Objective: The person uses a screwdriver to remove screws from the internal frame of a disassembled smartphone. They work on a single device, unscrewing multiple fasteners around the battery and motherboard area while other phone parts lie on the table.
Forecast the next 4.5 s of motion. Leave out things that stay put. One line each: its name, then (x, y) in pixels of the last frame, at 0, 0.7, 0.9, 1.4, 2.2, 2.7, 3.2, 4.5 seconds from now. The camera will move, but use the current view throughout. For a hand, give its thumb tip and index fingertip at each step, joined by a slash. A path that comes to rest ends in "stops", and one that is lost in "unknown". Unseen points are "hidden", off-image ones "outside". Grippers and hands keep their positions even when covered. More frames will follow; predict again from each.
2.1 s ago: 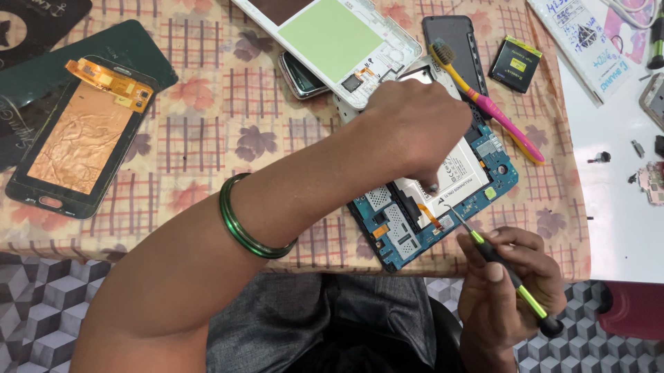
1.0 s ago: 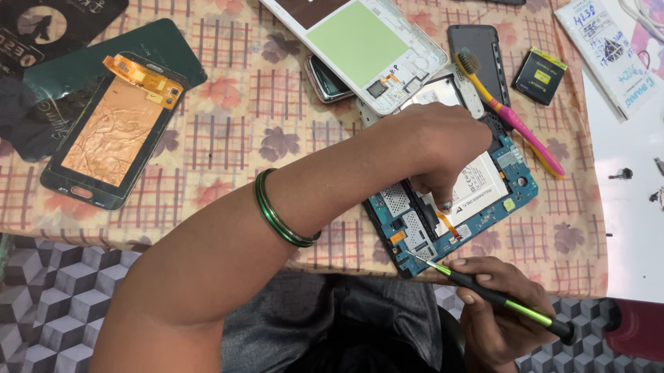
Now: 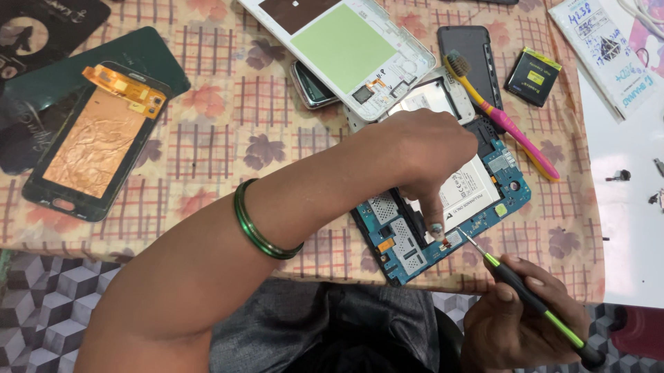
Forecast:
black and green precision screwdriver: (526, 296) (530, 307) (524, 307) (543, 285) (542, 281) (543, 280) (546, 220) (545, 237)
left hand: (424, 236)/(422, 180) (424, 225)/(430, 177) (425, 225)/(431, 177) (430, 224)/(429, 175) (437, 237)/(430, 181) (436, 236)/(429, 184) (434, 231)/(431, 181) (433, 227)/(429, 182)
right hand: (508, 276)/(536, 283) (516, 286)/(540, 296) (513, 289)/(545, 299) (526, 263)/(555, 273) (521, 256)/(547, 267) (518, 258)/(546, 265) (520, 225)/(529, 205) (517, 227)/(529, 212)

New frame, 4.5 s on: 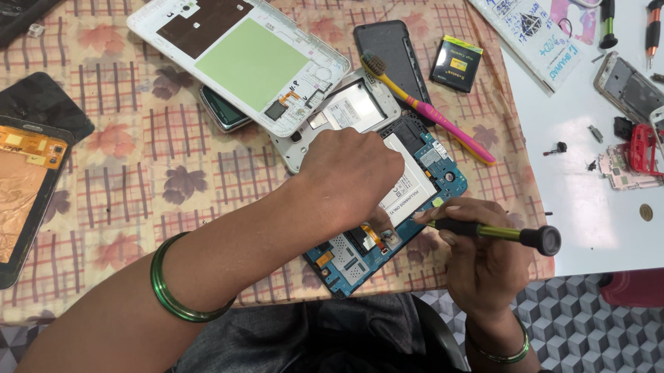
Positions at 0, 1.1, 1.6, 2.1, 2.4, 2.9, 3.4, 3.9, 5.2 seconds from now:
black and green precision screwdriver: (477, 229) (487, 212) (485, 207) (487, 206) (481, 209) (484, 204) (485, 198) (485, 200) (501, 222)
left hand: (376, 231)/(367, 187) (496, 228)/(508, 198) (496, 229)/(508, 193) (489, 216)/(511, 191) (486, 218)/(501, 192) (490, 219)/(503, 189) (483, 201)/(505, 181) (475, 209)/(512, 193) (479, 186)/(497, 164)
right hand: (454, 222)/(459, 208) (456, 217)/(468, 194) (453, 214)/(467, 201) (454, 213)/(462, 210) (441, 208)/(469, 168) (446, 211)/(472, 185) (458, 208)/(464, 206) (458, 208)/(453, 202) (462, 214)/(470, 206)

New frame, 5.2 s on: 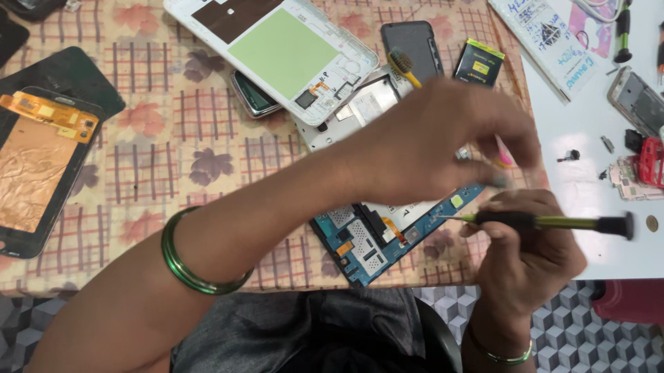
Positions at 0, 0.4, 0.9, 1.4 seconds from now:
black and green precision screwdriver: (527, 221) (482, 245) (433, 266) (421, 286)
left hand: (512, 180)/(533, 159) (387, 119)/(401, 113) (366, 181)/(382, 151) (360, 172)/(378, 144)
right hand: (488, 211)/(495, 205) (456, 240)/(468, 228) (404, 252)/(413, 246) (400, 273)/(415, 268)

